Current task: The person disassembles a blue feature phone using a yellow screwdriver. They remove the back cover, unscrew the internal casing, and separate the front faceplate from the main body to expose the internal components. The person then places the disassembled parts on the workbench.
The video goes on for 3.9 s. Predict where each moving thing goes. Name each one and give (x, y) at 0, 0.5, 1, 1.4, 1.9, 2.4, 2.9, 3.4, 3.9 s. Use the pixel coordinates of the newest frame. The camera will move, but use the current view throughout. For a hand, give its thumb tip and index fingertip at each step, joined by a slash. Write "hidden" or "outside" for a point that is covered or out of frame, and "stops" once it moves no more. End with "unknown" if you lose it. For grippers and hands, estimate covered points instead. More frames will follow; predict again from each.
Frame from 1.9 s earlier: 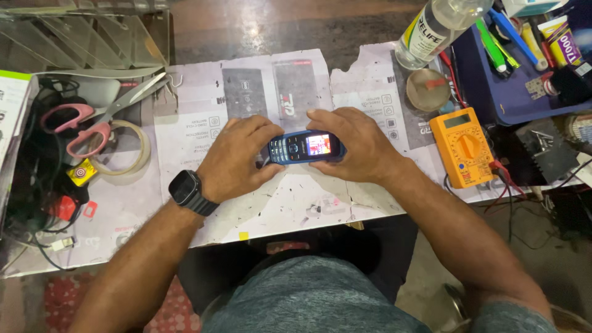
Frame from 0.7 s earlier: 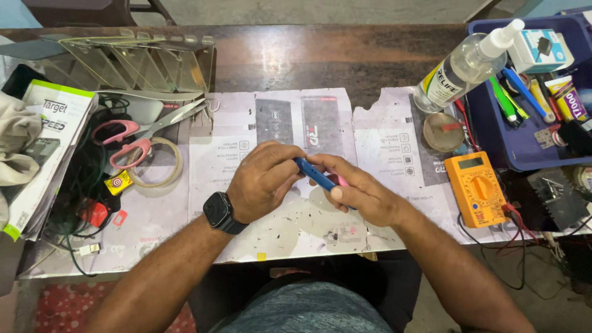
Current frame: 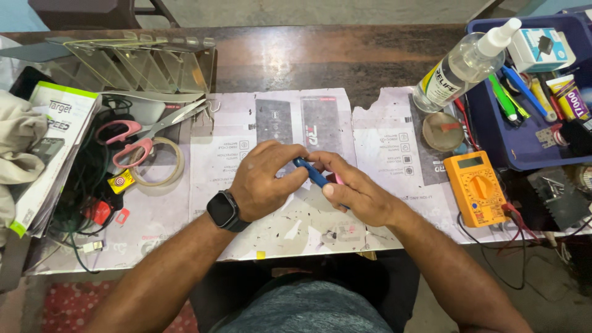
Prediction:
blue feature phone: (316, 176) (314, 176) (322, 178) (335, 164) (339, 158) (324, 174) (318, 158) (317, 152) (317, 152)
blue phone back cover: hidden hidden (317, 186) (327, 186) (266, 164) (248, 155) stops
black phone battery: hidden hidden hidden (328, 158) (338, 150) (315, 170) stops
left hand: (297, 174)/(301, 171) (302, 177)/(299, 179) (300, 180)/(305, 163) (314, 179)/(305, 154) (233, 155)/(235, 157) (305, 178)/(306, 139) (307, 176)/(323, 152) (309, 177)/(321, 140) (311, 176)/(323, 138)
right hand: (327, 189)/(308, 157) (315, 192)/(307, 156) (321, 178)/(304, 154) (342, 150)/(314, 143) (355, 142)/(330, 139) (335, 187)/(323, 155) (336, 160)/(348, 144) (326, 171)/(327, 154) (324, 171)/(324, 154)

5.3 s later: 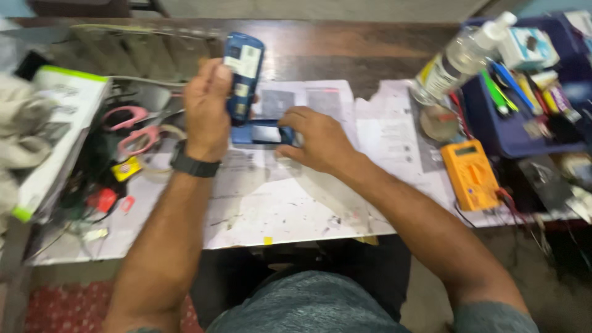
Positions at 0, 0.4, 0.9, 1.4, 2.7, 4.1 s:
blue feature phone: (241, 78) (280, 103) (333, 164) (330, 167) (341, 156) (325, 161)
black phone battery: (267, 134) (251, 135) (232, 136) (232, 136) (232, 136) (238, 142)
yellow screwdriver: hidden hidden hidden (499, 146) (394, 136) (385, 152)
left hand: (222, 68)/(240, 68) (294, 123)/(282, 92) (334, 181)/(336, 141) (331, 181)/(334, 147) (336, 174)/(337, 143) (241, 154)/(234, 130)
right hand: (278, 154)/(282, 125) (281, 176)/(284, 166) (427, 240)/(431, 220) (501, 136)/(504, 127) (388, 144)/(398, 114) (380, 156)/(406, 135)

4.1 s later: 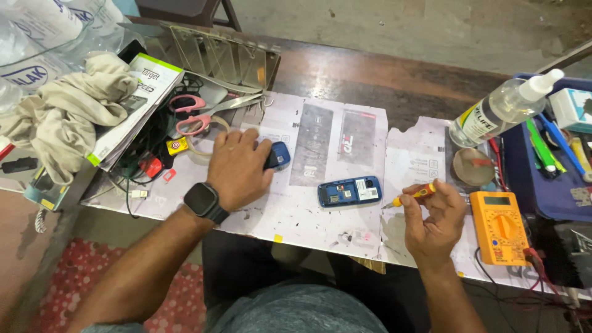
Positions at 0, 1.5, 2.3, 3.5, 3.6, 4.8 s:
blue feature phone: (350, 191) (360, 188) (358, 176) (351, 194) stops
blue phone back cover: (277, 155) (263, 162) stops
black phone battery: (271, 159) (266, 148) stops
yellow screwdriver: (412, 195) (419, 178) hidden (415, 184) (415, 183) (396, 187)
left hand: (272, 171)/(270, 147) (348, 208)/(354, 175) (346, 168)/(366, 173) (340, 213)/(353, 183) stops
right hand: (405, 198)/(435, 183) (408, 180)/(442, 166) (430, 197)/(423, 177) (411, 188)/(444, 173) (411, 188)/(442, 173) (388, 200)/(403, 177)

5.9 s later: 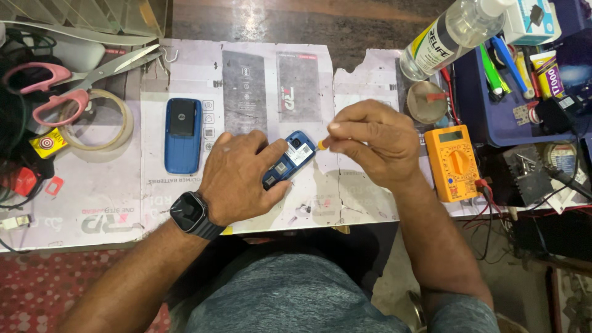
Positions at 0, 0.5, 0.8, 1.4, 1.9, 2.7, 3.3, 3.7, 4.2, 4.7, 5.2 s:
yellow screwdriver: (326, 143) (330, 139) (329, 144) (332, 137) (329, 142) (329, 139) (332, 138) (331, 137) (337, 128) (314, 130) (324, 146)
left hand: (285, 185)/(283, 147) (285, 185)/(284, 146) (286, 185)/(285, 146) (287, 183)/(285, 147) (286, 183)/(285, 147) (285, 183)/(284, 147) (287, 181)/(287, 146) (286, 181)/(286, 145) (290, 175)/(282, 147) (244, 161)/(229, 162) (244, 185)/(226, 150)
right hand: (331, 147)/(332, 128) (335, 140)/(334, 121) (332, 151)/(333, 128) (339, 141)/(335, 122) (333, 146)/(332, 131) (329, 144)/(329, 127) (329, 143)/(332, 124) (328, 147)/(332, 122) (345, 131)/(348, 105) (326, 134)/(337, 106) (327, 152)/(341, 125)

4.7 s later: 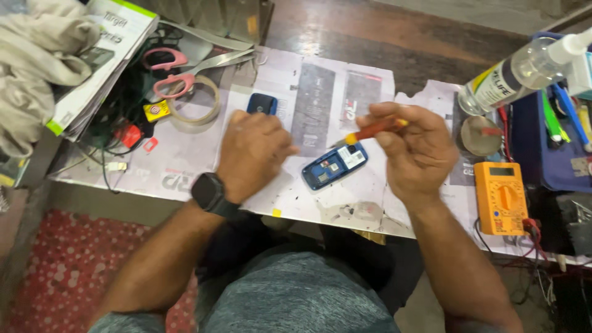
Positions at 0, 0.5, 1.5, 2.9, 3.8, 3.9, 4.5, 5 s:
blue feature phone: (334, 166) (334, 166) (328, 157) (326, 160) (341, 152) (341, 152) (341, 152) (328, 157)
yellow screwdriver: (372, 130) (376, 148) (347, 162) (348, 167) (363, 153) (365, 155) (352, 159) (344, 160)
left hand: (298, 152)/(285, 150) (294, 173)/(285, 139) (319, 187)/(318, 154) (319, 187)/(317, 156) (292, 316)/(298, 268) (292, 314)/(299, 265) (325, 193)/(315, 149) (321, 185)/(321, 158)
right hand: (382, 136)/(399, 111) (376, 155)/(397, 131) (348, 169)/(362, 146) (342, 179)/(350, 154) (359, 161)/(368, 134) (360, 159)/(368, 136) (342, 169)/(353, 145) (346, 165)/(345, 147)

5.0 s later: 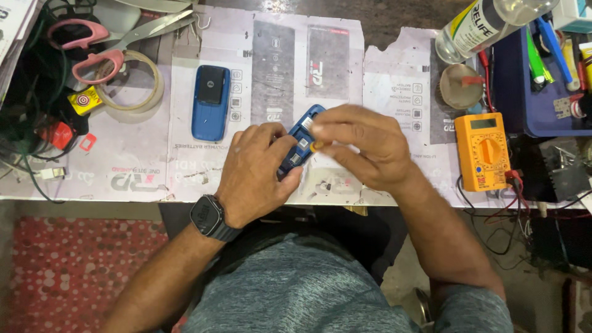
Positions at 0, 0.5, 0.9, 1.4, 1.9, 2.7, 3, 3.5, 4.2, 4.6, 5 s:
yellow screwdriver: (318, 145) (321, 147) (322, 147) (322, 147) (324, 144) (325, 146) (322, 147) (328, 144) (327, 139) (331, 120) (323, 119)
left hand: (298, 171)/(294, 141) (298, 171)/(293, 140) (298, 171)/(295, 141) (297, 172)/(294, 140) (298, 172)/(294, 139) (297, 172)/(294, 141) (297, 172)/(292, 136) (296, 171)/(292, 135) (303, 163)/(295, 149) (238, 139)/(234, 136) (260, 158)/(246, 130)
right hand: (321, 150)/(317, 131) (323, 163)/(324, 139) (324, 156)/(322, 135) (325, 152)/(324, 133) (331, 150)/(326, 130) (328, 155)/(326, 135) (326, 153)/(327, 136) (324, 151)/(324, 129) (333, 145)/(335, 121) (335, 125)/(339, 97) (324, 123)/(330, 96)

